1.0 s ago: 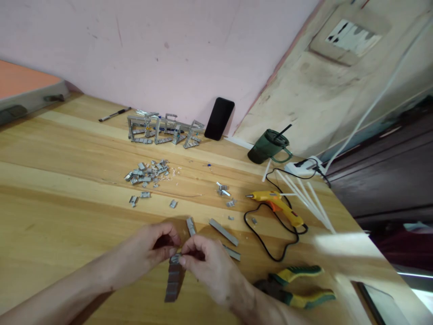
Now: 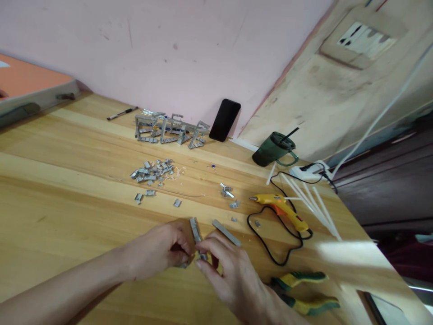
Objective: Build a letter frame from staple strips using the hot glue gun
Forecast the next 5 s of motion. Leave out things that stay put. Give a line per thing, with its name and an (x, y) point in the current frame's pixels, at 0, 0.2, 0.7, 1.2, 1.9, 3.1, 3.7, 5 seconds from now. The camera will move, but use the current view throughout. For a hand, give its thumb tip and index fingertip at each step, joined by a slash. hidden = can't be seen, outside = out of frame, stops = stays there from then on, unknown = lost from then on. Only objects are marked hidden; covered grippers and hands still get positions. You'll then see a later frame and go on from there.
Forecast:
wide segmented staple block: (183, 263) (169, 273) (171, 277) (176, 257) (181, 252) (186, 258) stops
long staple strip: (197, 237) (198, 240) (196, 230) (209, 248) (201, 238) (195, 227) stops
long staple strip: (227, 233) (227, 233) (227, 233) (227, 233) hidden (223, 233) (228, 222) hidden
left hand: (186, 256)/(188, 264) (176, 240)/(179, 244) (150, 279)/(159, 277) (166, 251)/(170, 262) (161, 253)/(165, 252) (173, 256)/(177, 252) (172, 257)/(178, 253) (167, 253)/(174, 249)
right hand: (200, 260)/(195, 254) (202, 243)/(201, 240) (198, 235)/(199, 234) (202, 238)/(201, 249) (197, 241)/(192, 234) (224, 227)/(230, 229) (229, 228)/(231, 231) (199, 232)/(198, 229)

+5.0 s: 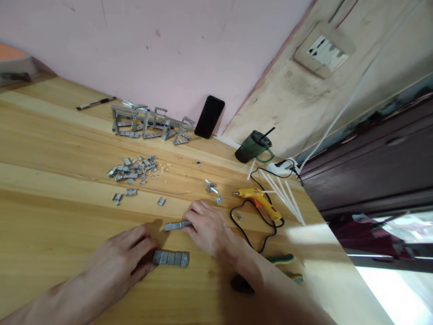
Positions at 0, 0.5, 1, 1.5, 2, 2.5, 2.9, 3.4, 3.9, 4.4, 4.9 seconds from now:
long staple strip: (179, 225) (198, 245) (180, 247) (170, 246) (181, 253) stops
left hand: (150, 256)/(158, 251) (159, 254)/(168, 230) (164, 254)/(168, 254) (159, 258)/(163, 259) (159, 262)/(162, 265) (159, 259)/(162, 264) (157, 257)/(162, 259) (163, 259)/(164, 263) (165, 260)/(166, 259) (164, 260)/(166, 260) (164, 260)/(163, 262)
right hand: (185, 230)/(184, 227) (196, 238)/(192, 243) (191, 233)/(185, 240) (173, 268)/(173, 244) (178, 267)/(175, 247) (185, 259)/(178, 245) (187, 256)/(183, 242) (185, 255)/(182, 244) (185, 256)/(182, 244) (187, 253)/(184, 245) (182, 263)/(180, 247)

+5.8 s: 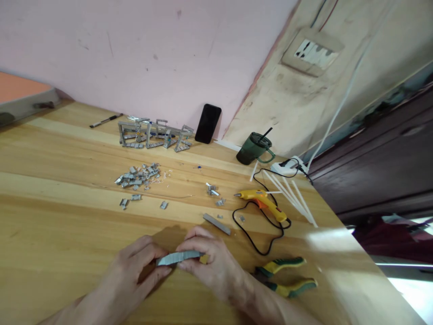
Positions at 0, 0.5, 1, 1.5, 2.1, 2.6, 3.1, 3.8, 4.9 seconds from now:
left hand: (174, 262)/(171, 264) (173, 262)/(168, 252) (170, 259)/(171, 260) (170, 262)/(173, 261) (171, 258)/(171, 259) (168, 258)/(174, 257) (165, 258)/(170, 258) (169, 259)/(173, 259) (170, 261)/(174, 262)
right hand: (179, 266)/(172, 259) (184, 260)/(181, 250) (179, 266)/(174, 253) (177, 263)/(172, 259) (178, 261)/(172, 252) (181, 262)/(175, 244) (186, 260)/(178, 242) (185, 264)/(180, 252) (185, 264)/(182, 259)

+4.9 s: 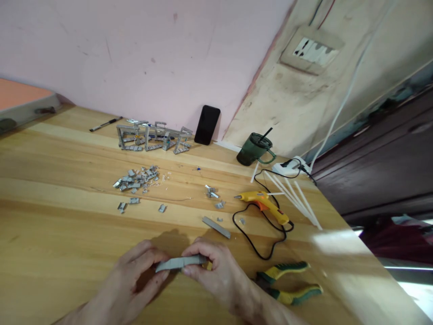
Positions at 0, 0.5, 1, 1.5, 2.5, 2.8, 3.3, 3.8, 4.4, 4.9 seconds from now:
long staple strip: (180, 263) (181, 256) (185, 257) (182, 253) (175, 259) (173, 259) (182, 237) (177, 248) (175, 243) (167, 233)
left hand: (167, 267)/(171, 268) (166, 261)/(169, 262) (168, 266)/(167, 268) (149, 251)/(155, 246) (145, 250)/(152, 244) (145, 251)/(153, 244) (157, 261)/(160, 253) (160, 262)/(171, 254) (155, 253)/(165, 252) (151, 240)/(156, 240)
right hand: (183, 270)/(180, 264) (185, 270)/(180, 245) (166, 271)/(169, 259) (171, 262)/(167, 259) (165, 264)/(163, 259) (164, 264)/(162, 258) (166, 257)/(167, 248) (162, 267)/(164, 274) (171, 267)/(172, 264) (187, 259)/(182, 251)

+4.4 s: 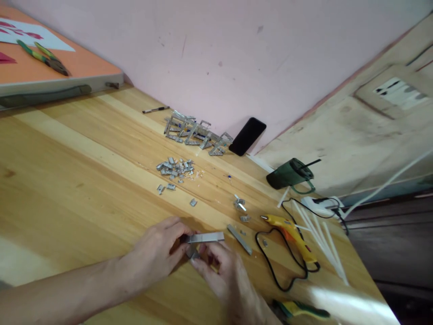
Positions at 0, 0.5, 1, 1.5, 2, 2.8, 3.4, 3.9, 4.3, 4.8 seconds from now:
long staple strip: (204, 237) (194, 226) (200, 239) (190, 226) (193, 223) (187, 225) stops
yellow hot glue gun: (289, 231) (289, 231) (289, 231) (289, 231) (289, 231) (295, 229) (234, 238) (229, 240) stops
left hand: (185, 240)/(193, 242) (179, 227)/(183, 228) (183, 233)/(186, 236) (181, 226)/(179, 226) (180, 236)/(186, 229) (178, 255)/(178, 247) (172, 276)/(181, 265) (177, 298)/(189, 264) (177, 296)/(189, 264) (180, 296)/(195, 265)
right hand: (195, 259)/(195, 256) (209, 257)/(205, 248) (217, 245)/(210, 234) (217, 251)/(213, 240) (305, 232)/(304, 228) (290, 234)/(301, 234) (243, 247)/(249, 239) (239, 248)/(244, 238) stops

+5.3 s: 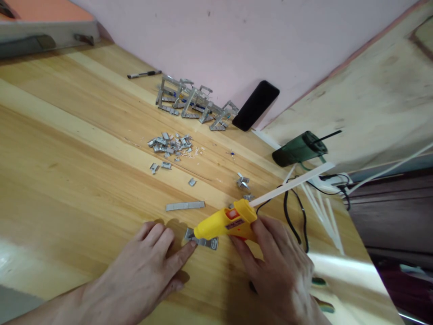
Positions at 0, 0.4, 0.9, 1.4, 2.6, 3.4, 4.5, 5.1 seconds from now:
yellow hot glue gun: (228, 221) (230, 220) (229, 223) (229, 223) (230, 223) (228, 228) (228, 228) (225, 231)

